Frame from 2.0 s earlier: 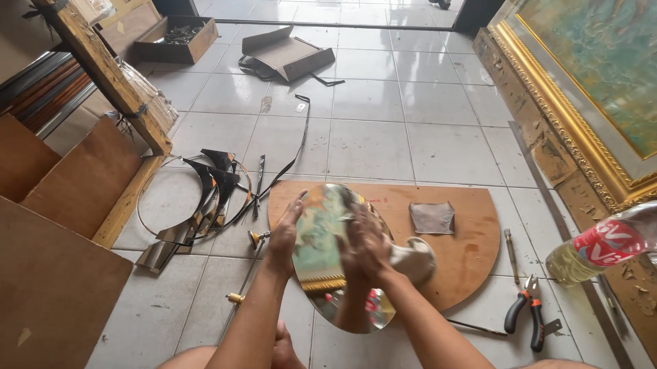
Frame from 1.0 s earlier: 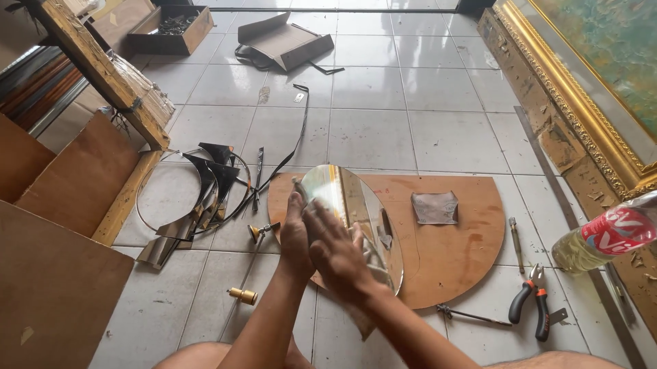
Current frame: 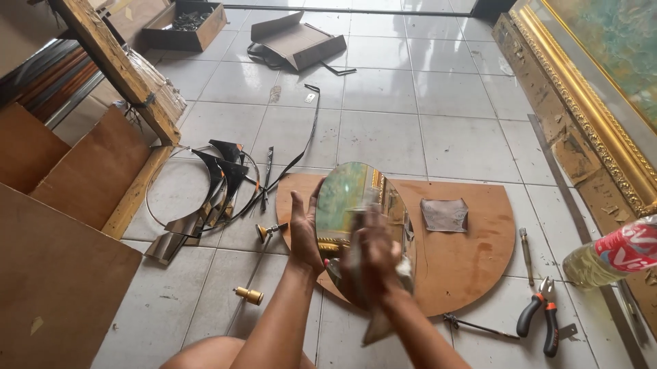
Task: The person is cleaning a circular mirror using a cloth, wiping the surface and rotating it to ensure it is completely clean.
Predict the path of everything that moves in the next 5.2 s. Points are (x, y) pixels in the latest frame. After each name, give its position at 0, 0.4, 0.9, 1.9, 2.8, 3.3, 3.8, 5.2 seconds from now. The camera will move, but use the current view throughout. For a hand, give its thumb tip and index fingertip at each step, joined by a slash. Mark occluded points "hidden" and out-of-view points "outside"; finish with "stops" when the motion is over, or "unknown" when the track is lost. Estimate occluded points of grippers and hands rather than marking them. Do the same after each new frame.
off-white cleaning cloth: (378, 279) (393, 265) (375, 236) (384, 269) (370, 228) (387, 244) (389, 251) (398, 265)
left hand: (290, 187)/(323, 176) (311, 191)/(334, 184) (315, 186)/(340, 180) (326, 202)/(339, 203) (327, 192)/(342, 190) (334, 187)/(348, 188) (329, 187)/(348, 191) (321, 177)/(342, 181)
right hand: (363, 222)/(365, 202) (367, 216)/(385, 194) (326, 199)/(340, 169) (344, 223)/(366, 197) (342, 189)/(344, 165) (384, 183)/(394, 176) (359, 210)/(383, 191) (397, 214)/(407, 208)

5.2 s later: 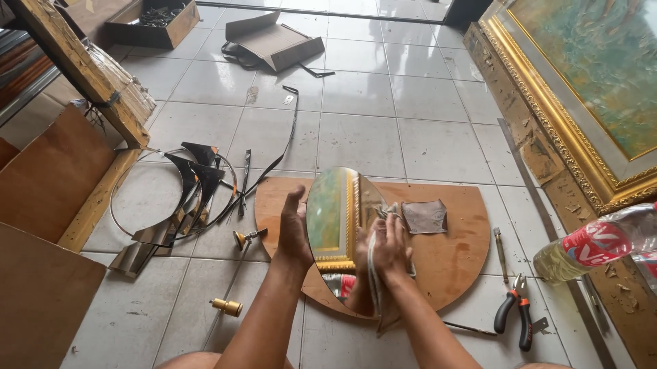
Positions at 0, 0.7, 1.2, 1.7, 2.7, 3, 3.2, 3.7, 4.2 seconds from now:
round mirror: (352, 242) (352, 229) (347, 228) (349, 229) (357, 225) (357, 227) (359, 228) (353, 230) (352, 231)
off-white cleaning cloth: (382, 269) (367, 263) (369, 265) (369, 268) (358, 276) (367, 293) (372, 280) (349, 228) (350, 224)
left hand: (305, 183)/(325, 185) (312, 186)/(317, 180) (311, 171)/(317, 164) (313, 173)/(319, 159) (335, 183)/(330, 165) (332, 186)/(330, 165) (325, 184)/(324, 165) (299, 182)/(335, 168) (282, 188)/(333, 172)
right hand: (380, 217)/(389, 211) (335, 229)/(333, 197) (334, 214)/(343, 187) (320, 218)/(341, 189) (337, 232)/(339, 197) (360, 236)/(380, 223) (339, 236)/(333, 196) (340, 186)/(354, 171) (327, 185)/(333, 156)

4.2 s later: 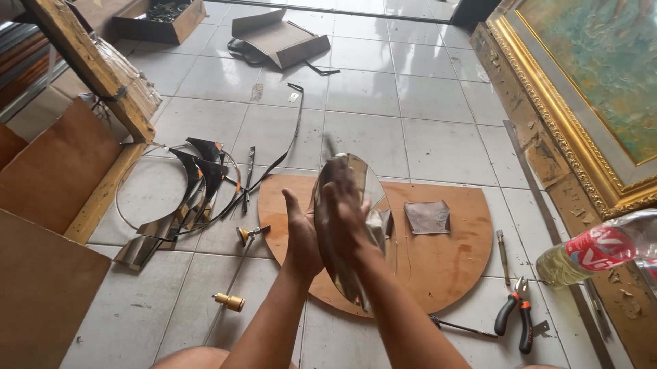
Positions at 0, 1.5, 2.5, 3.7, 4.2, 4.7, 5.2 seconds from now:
round mirror: (353, 231) (351, 227) (354, 229) (349, 228) (350, 229) (369, 234) (376, 230)
off-white cleaning cloth: (351, 223) (362, 261) (345, 217) (376, 279) (382, 241) (400, 172) (415, 221)
left hand: (284, 187)/(336, 171) (310, 184)/(345, 182) (301, 168)/(327, 159) (299, 165)/(310, 169) (327, 187)/(321, 167) (374, 202)/(374, 175) (377, 221)/(377, 192)
right hand: (329, 184)/(336, 156) (338, 218)/(326, 188) (312, 184)/(322, 157) (326, 221)/(349, 196) (378, 200)/(387, 199) (361, 151)/(364, 143) (429, 164)/(433, 164)

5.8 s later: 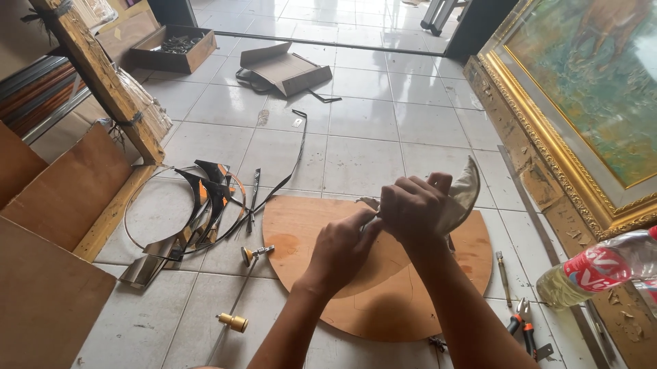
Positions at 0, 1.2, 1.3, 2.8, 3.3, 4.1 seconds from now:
off-white cleaning cloth: (455, 200) (461, 213) (450, 213) (436, 230) (428, 248) (415, 247)
left hand: (379, 222)/(380, 221) (385, 220)/(380, 219) (384, 222)/(376, 224) (382, 221)/(368, 236) (382, 232)/(374, 220) (372, 222)/(375, 225)
right hand: (381, 180)/(390, 209) (370, 200)/(392, 211) (361, 219)/(381, 217) (410, 186)/(399, 210) (451, 196)/(446, 204) (464, 196)/(433, 205)

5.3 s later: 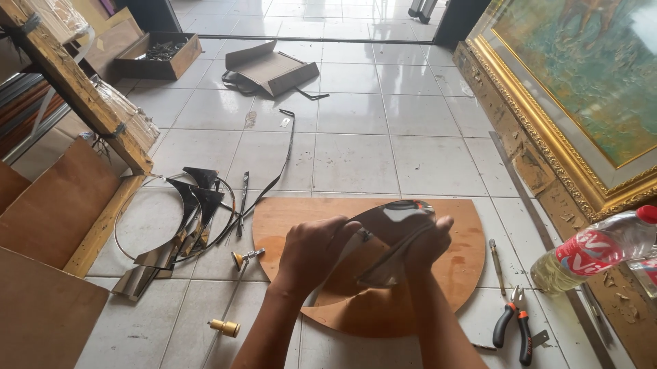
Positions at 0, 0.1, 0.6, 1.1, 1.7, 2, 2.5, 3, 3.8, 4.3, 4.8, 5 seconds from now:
round mirror: (370, 253) (372, 252) (341, 249) (349, 245) (381, 229) (376, 240) (342, 202) (334, 199) (383, 240) (402, 260) (399, 262) (405, 264)
off-white cleaning cloth: (400, 256) (401, 269) (439, 274) (427, 287) (462, 277) (432, 221) (462, 255) (372, 301) (440, 254) (469, 264) (449, 218) (444, 228)
left hand: (355, 221)/(348, 239) (355, 223)/(348, 238) (320, 212)/(325, 210) (313, 217)/(319, 210) (296, 227)/(305, 228) (311, 220)/(320, 220) (279, 217)/(284, 211) (286, 219)/(281, 214) (336, 243)/(333, 228) (361, 249)/(371, 232) (371, 235)/(372, 243) (372, 237)/(376, 240)
right hand: (450, 218)/(422, 225) (439, 234)/(417, 242) (481, 240)/(480, 250) (442, 245)/(438, 246) (375, 262)/(372, 263) (388, 206)/(392, 198) (462, 231)/(473, 216) (367, 246)/(365, 242) (445, 205)/(449, 185) (500, 203)/(465, 222) (443, 219)/(429, 197) (397, 219)/(384, 213)

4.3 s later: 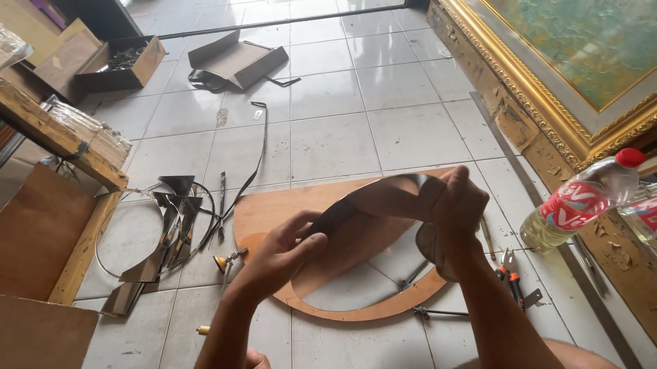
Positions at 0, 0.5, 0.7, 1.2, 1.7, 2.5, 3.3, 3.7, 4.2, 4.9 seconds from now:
round mirror: (372, 242) (367, 245) (370, 248) (369, 246) (366, 245) (360, 243) (357, 249) (359, 247) (353, 248) (349, 249)
off-white cleaning cloth: (443, 236) (414, 192) (402, 205) (409, 225) (409, 237) (397, 236) (399, 233) (394, 247) (382, 255) (387, 247)
left hand: (323, 239)/(335, 219) (332, 222)/(337, 230) (334, 224)/(342, 226) (333, 224)/(338, 234) (326, 225)/(332, 235) (340, 226)/(337, 241) (351, 241)/(343, 253) (346, 239)/(331, 256) (356, 233)/(327, 249) (350, 234)/(346, 240)
right hand: (467, 169)/(436, 193) (409, 195)/(391, 174) (353, 203)/(340, 198) (404, 178)/(387, 180) (424, 186)/(409, 177) (437, 186)/(423, 179) (389, 202)/(370, 215) (410, 199)/(391, 203) (413, 201)/(400, 195) (414, 192)/(402, 190)

